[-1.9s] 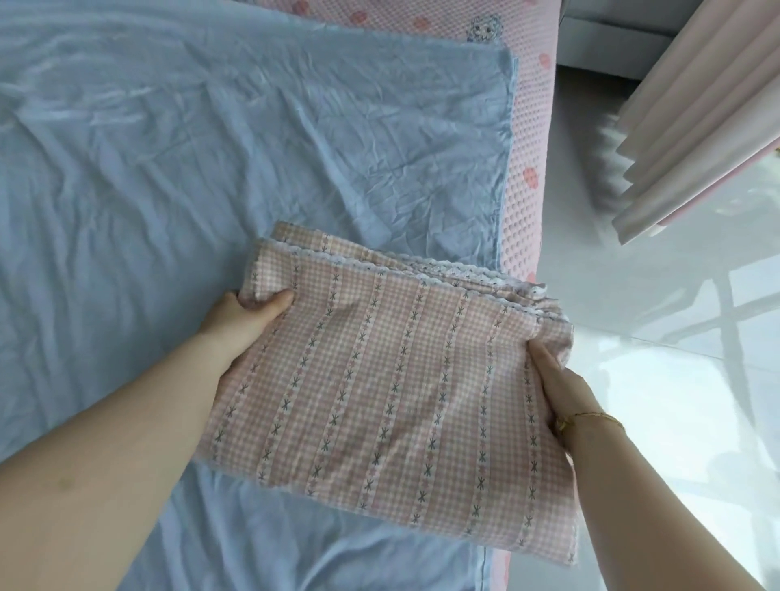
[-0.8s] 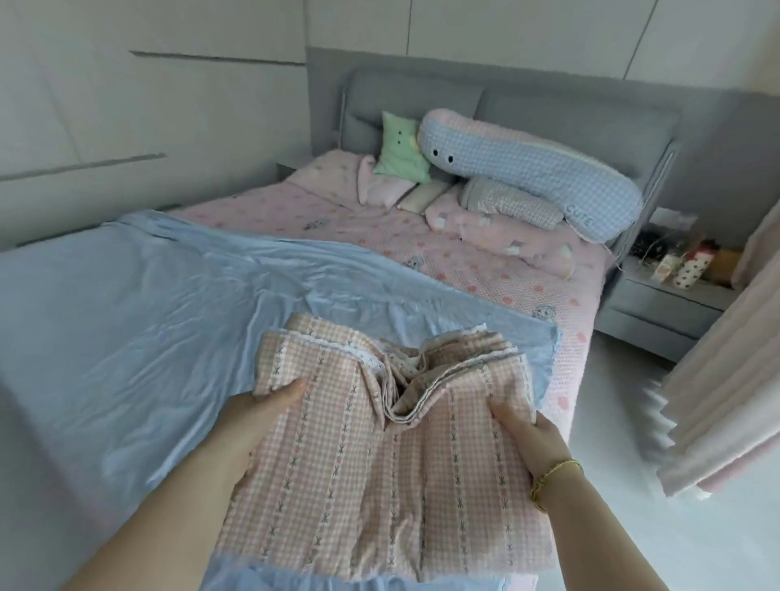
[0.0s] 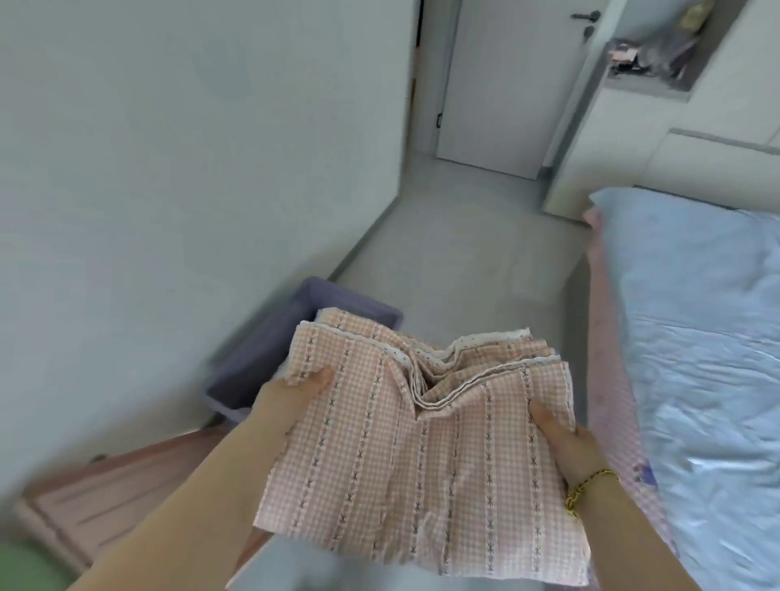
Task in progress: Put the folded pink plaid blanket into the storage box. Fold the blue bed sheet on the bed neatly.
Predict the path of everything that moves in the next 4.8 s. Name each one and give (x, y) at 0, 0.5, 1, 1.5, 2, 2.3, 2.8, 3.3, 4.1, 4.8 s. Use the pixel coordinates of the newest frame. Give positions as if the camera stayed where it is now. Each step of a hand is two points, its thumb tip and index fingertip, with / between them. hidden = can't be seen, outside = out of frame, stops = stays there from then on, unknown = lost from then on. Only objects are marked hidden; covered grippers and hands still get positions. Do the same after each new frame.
pink plaid blanket: (422, 453) (228, 352) (271, 297) (276, 341) (291, 364) (293, 368) (296, 329) (296, 329) hidden hidden
left hand: (333, 364)/(317, 379) (195, 373)/(191, 389) (241, 339)/(240, 351) (283, 398)/(250, 376) (294, 427)/(264, 401) (295, 427)/(265, 403) (260, 376)/(258, 380) (278, 229)/(283, 232) outside outside
right hand: (524, 402)/(524, 415) (337, 346)/(348, 358) (320, 291)/(330, 297) (319, 351)/(314, 323) (320, 381)/(316, 355) (321, 382)/(315, 358) (327, 324)/(324, 326) (352, 228)/(347, 228) outside outside

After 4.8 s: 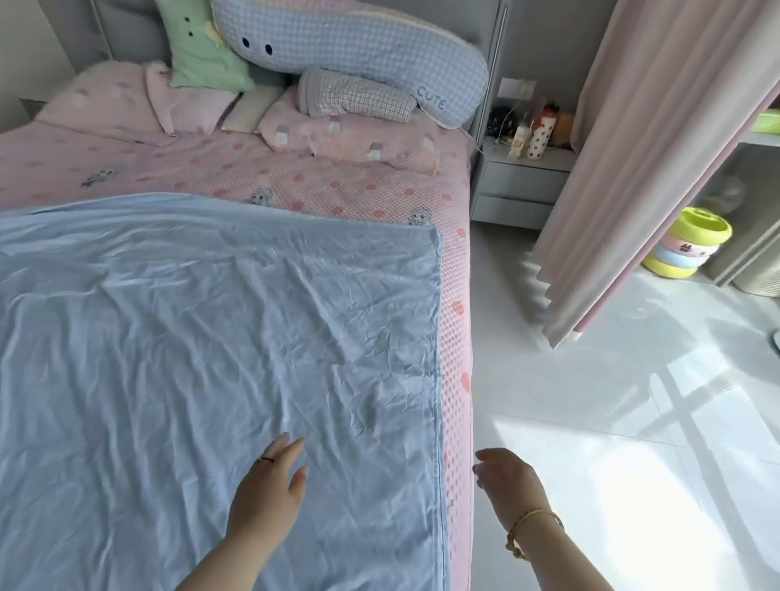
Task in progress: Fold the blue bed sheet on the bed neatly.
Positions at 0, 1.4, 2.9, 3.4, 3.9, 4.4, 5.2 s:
blue bed sheet: (183, 378) (343, 284) (170, 509) (183, 502) (183, 523) (168, 573) (184, 569)
left hand: (300, 454)/(298, 419) (354, 327)/(353, 302) (265, 586)/outside outside/(306, 566) outside outside outside
right hand: (477, 473)/(467, 461) (427, 254)/(427, 257) outside/(368, 551) outside outside outside outside

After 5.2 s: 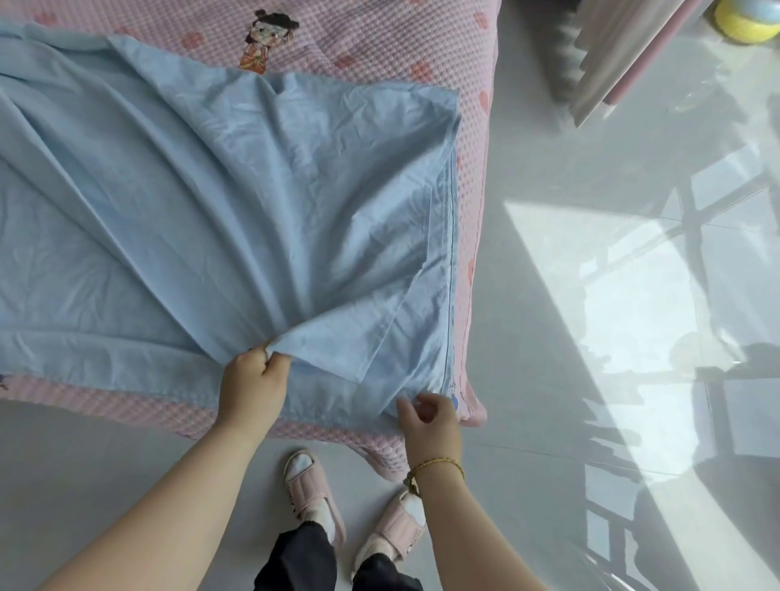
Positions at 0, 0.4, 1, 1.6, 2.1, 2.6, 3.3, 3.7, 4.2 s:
blue bed sheet: (207, 225) (203, 232) (185, 229) (175, 238) (116, 247) outside outside (63, 228) (79, 169)
left hand: (282, 338)/(285, 362) (309, 366)/(315, 373) (275, 433)/(306, 385) (197, 410)/(218, 395) (226, 420)/(232, 391) (14, 304)/(51, 296) outside outside (68, 108)/(64, 110)
right hand: (397, 397)/(409, 398) (454, 408)/(457, 417) (396, 375)/(405, 392) (421, 389)/(425, 406) (440, 356)/(469, 320) (44, 333)/(68, 335) outside/(4, 236) (137, 70)/(163, 82) (195, 67)/(219, 89)

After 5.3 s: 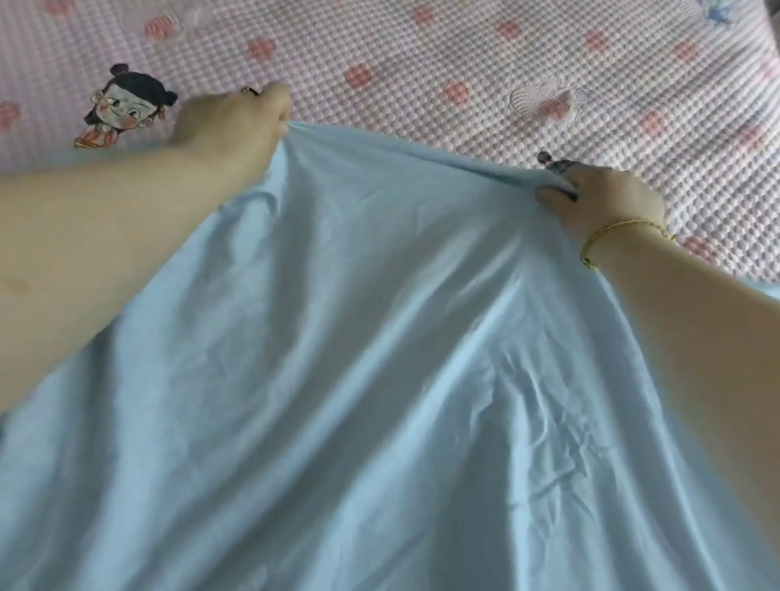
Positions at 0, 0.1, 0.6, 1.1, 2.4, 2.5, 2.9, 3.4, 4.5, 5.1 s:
blue bed sheet: (341, 378) (342, 382) (346, 433) (435, 385) (563, 449) (545, 464) (559, 526) (489, 589) outside outside
left hand: (274, 113)/(268, 108) (272, 121)/(273, 80) (337, 447)/(328, 406) (529, 444)/(484, 391) (668, 542)/(567, 410) outside/(576, 521) outside outside outside outside
right hand: (544, 182)/(559, 188) (545, 184)/(570, 143) (544, 464)/(550, 377) outside outside outside outside outside outside outside

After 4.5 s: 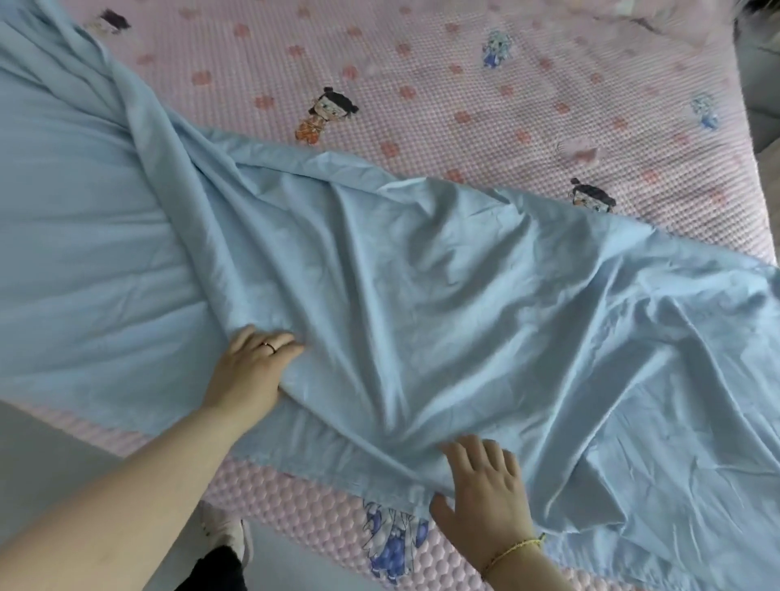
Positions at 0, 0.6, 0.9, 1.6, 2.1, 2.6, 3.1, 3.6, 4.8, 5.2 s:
blue bed sheet: (341, 323) (191, 242) (192, 250) (182, 278) (84, 217) outside outside outside outside outside
left hand: (263, 383)/(292, 357) (66, 158)/(102, 159) (16, 270)/(49, 269) (9, 336)/(37, 313) (11, 198)/(16, 201) outside outside outside outside outside
right hand: (428, 509)/(431, 458) (220, 299)/(214, 304) (194, 357)/(185, 341) (170, 422)/(168, 399) (4, 327)/(24, 294) outside outside outside outside outside

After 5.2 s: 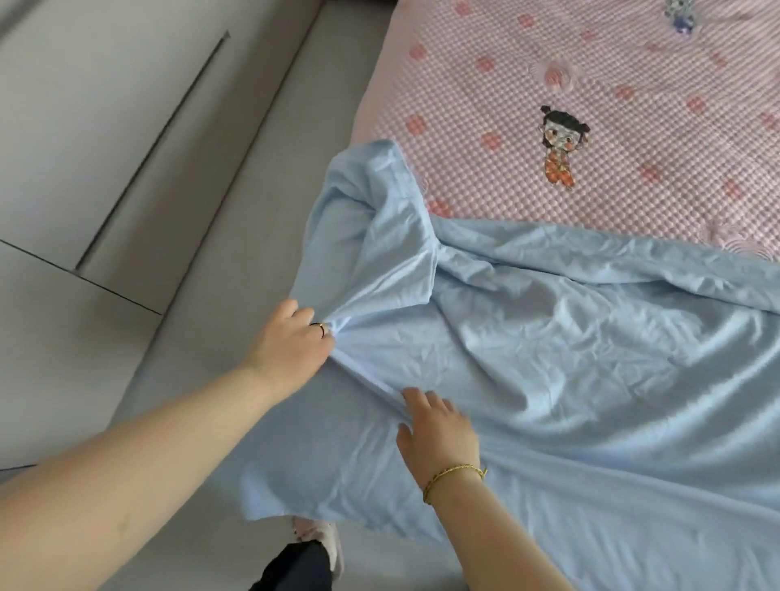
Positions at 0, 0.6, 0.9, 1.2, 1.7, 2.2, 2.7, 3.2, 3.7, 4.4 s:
blue bed sheet: (548, 384) (480, 366) (483, 366) (453, 357) (402, 364) (374, 347) (336, 356) (331, 334) (352, 341) (358, 350)
left hand: (272, 355)/(294, 361) (273, 381)/(268, 363) (299, 315)/(307, 289) (157, 333)/(167, 341) (184, 374)/(205, 374) (196, 407)/(230, 416) (198, 442)/(207, 434) (195, 357)/(215, 362) (225, 398)/(215, 397) (249, 396)/(255, 405)
right hand: (407, 404)/(401, 376) (327, 506)/(323, 475) (323, 497)/(312, 463) (313, 471)/(302, 479) (250, 419)/(247, 407) (219, 392)/(228, 399) (197, 398)/(224, 408) (185, 437)/(191, 438) (202, 435)/(223, 409) (232, 437)/(233, 442)

